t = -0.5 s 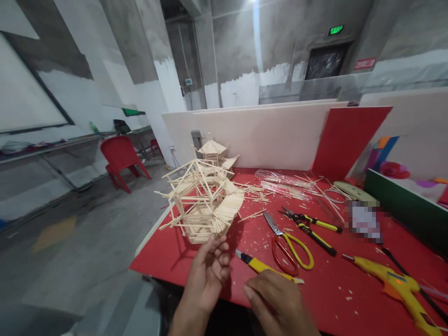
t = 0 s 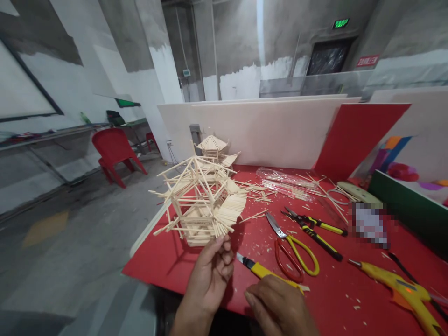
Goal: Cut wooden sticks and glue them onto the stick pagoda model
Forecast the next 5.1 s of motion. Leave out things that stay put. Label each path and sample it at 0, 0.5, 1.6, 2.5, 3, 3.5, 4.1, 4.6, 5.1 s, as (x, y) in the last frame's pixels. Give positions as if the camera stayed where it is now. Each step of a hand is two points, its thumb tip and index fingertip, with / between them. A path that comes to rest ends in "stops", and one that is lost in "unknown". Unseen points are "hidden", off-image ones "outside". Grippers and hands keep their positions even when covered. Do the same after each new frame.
yellow hot glue gun: (395, 285) (395, 285) (395, 285) (383, 273) (335, 270) (277, 267) (275, 225) (348, 249) (373, 251)
left hand: (225, 238)/(225, 239) (229, 238)/(226, 239) (238, 249)/(233, 238) (238, 255)/(236, 250) (243, 257)/(245, 260) (242, 263)/(247, 259) (219, 258)/(220, 252) (193, 242)/(183, 233) (207, 248)/(202, 243)
right hand: (252, 298)/(247, 300) (257, 292)/(251, 294) (234, 258)/(231, 268) (364, 257)/(365, 258) unknown

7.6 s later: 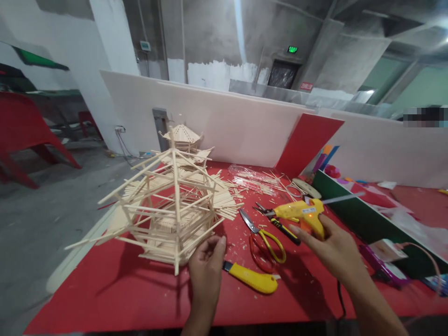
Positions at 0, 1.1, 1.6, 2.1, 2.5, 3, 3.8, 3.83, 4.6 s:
yellow hot glue gun: (302, 211) (330, 257) (323, 260) stops
thin wooden stick: (237, 205) (237, 205) (237, 205) (237, 205) (237, 205) (231, 209) (263, 238) (267, 243) (247, 234)
left hand: (224, 238)/(224, 243) (242, 243)/(244, 242) (215, 236)/(215, 236) (204, 234)/(210, 236) (227, 236)/(223, 236) (230, 248)/(226, 251) (239, 234)/(240, 242) (241, 234)/(244, 243) (229, 222)/(228, 236)
right hand: (293, 228)/(317, 238) (298, 256)/(291, 244) (241, 236)/(236, 238) (244, 242)/(239, 241) (260, 222)/(257, 226) (231, 216)/(227, 209) (250, 226)/(250, 228) (253, 231)/(252, 233) (246, 243)/(243, 242)

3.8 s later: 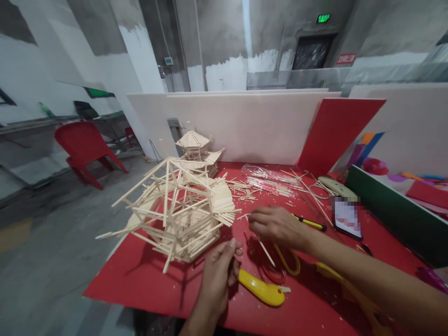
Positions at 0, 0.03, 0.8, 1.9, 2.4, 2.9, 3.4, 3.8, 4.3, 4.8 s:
scissors with red and yellow handles: (280, 254) (280, 254) (280, 254) (280, 254) (267, 234) (286, 255) (278, 276) (281, 280) (283, 279) (237, 223)
thin wooden stick: (262, 245) (265, 252) (230, 244) (235, 257) (248, 252) (246, 252) (244, 250) (246, 252) (258, 255) (237, 267)
left hand: (236, 239)/(241, 247) (238, 240)/(244, 248) (221, 228)/(223, 241) (223, 242)/(222, 245) (252, 256)/(250, 249) (248, 257)/(247, 252) (247, 257)/(255, 265) (251, 258)/(256, 271) (256, 256)/(260, 269) (226, 238)/(222, 238)
right hand: (253, 231)/(254, 232) (255, 237)/(254, 238) (237, 251)/(231, 250) (243, 269)/(234, 268) (278, 252)/(272, 237) (273, 276)/(276, 239) (271, 305)/(268, 268) (270, 304)/(265, 269) (270, 288)/(268, 280) (242, 289)/(238, 275)

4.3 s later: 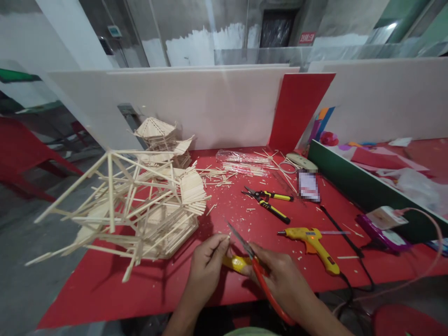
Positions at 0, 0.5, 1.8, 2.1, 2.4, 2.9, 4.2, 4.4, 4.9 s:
scissors with red and yellow handles: (253, 256) (240, 221) stops
thin wooden stick: (228, 240) (213, 255) (207, 227) (208, 227) (196, 221) (193, 218) (194, 222) (209, 233) (232, 258)
left hand: (229, 240)/(234, 251) (197, 230)/(194, 231) (186, 214)/(185, 222) (187, 213)/(185, 221) (188, 213)/(185, 220) (184, 214)/(186, 223) (183, 218)/(189, 226) (196, 246)/(196, 250) (230, 260)/(242, 258)
right hand: (245, 265)/(244, 258) (217, 274)/(213, 262) (205, 231)/(200, 228) (209, 229)/(203, 223) (204, 226)/(202, 225) (201, 225)/(200, 226) (203, 227)/(201, 230) (219, 237)/(217, 242) (242, 256)/(240, 264)

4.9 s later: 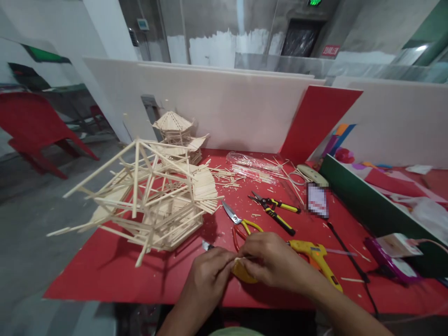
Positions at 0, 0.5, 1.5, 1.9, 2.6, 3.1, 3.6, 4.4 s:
black and yellow pliers: (268, 205) (268, 205) (280, 195) (263, 209) (266, 210) (268, 212) stops
thin wooden stick: (237, 259) (231, 239) (245, 189) (247, 188) (252, 188) (257, 189) stops
left hand: (235, 262)/(247, 262) (218, 251)/(222, 249) (247, 198)/(243, 202) (246, 198)/(245, 203) (247, 202)/(247, 203) (251, 202)/(252, 213) (258, 205)/(251, 212) (255, 203)/(248, 212)
right hand: (246, 259)/(244, 267) (244, 247)/(239, 230) (292, 219)/(272, 211) (281, 230)/(264, 205) (275, 232)/(263, 209) (282, 235)/(264, 211) (286, 239)/(265, 208) (291, 240)/(264, 209)

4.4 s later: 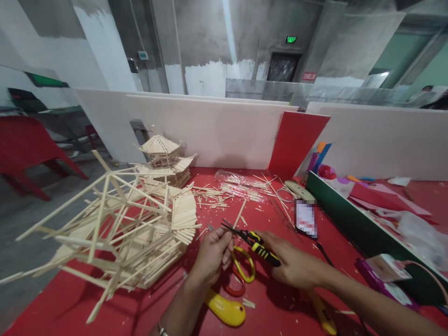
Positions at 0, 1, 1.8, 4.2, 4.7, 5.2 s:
scissors with red and yellow handles: (237, 253) (237, 253) (249, 263) (236, 277) (246, 286) (245, 290)
black and yellow pliers: (255, 242) (254, 225) stops
thin wooden stick: (239, 217) (225, 238) (212, 266) hidden hidden hidden
left hand: (236, 232)/(231, 241) (229, 240)/(229, 240) (211, 270)/(214, 266) unknown
right hand: (277, 272)/(249, 235) (259, 241)/(254, 221) (245, 295)/(245, 254) (235, 296)/(234, 281) (241, 314)/(244, 276) (233, 313)/(238, 284)

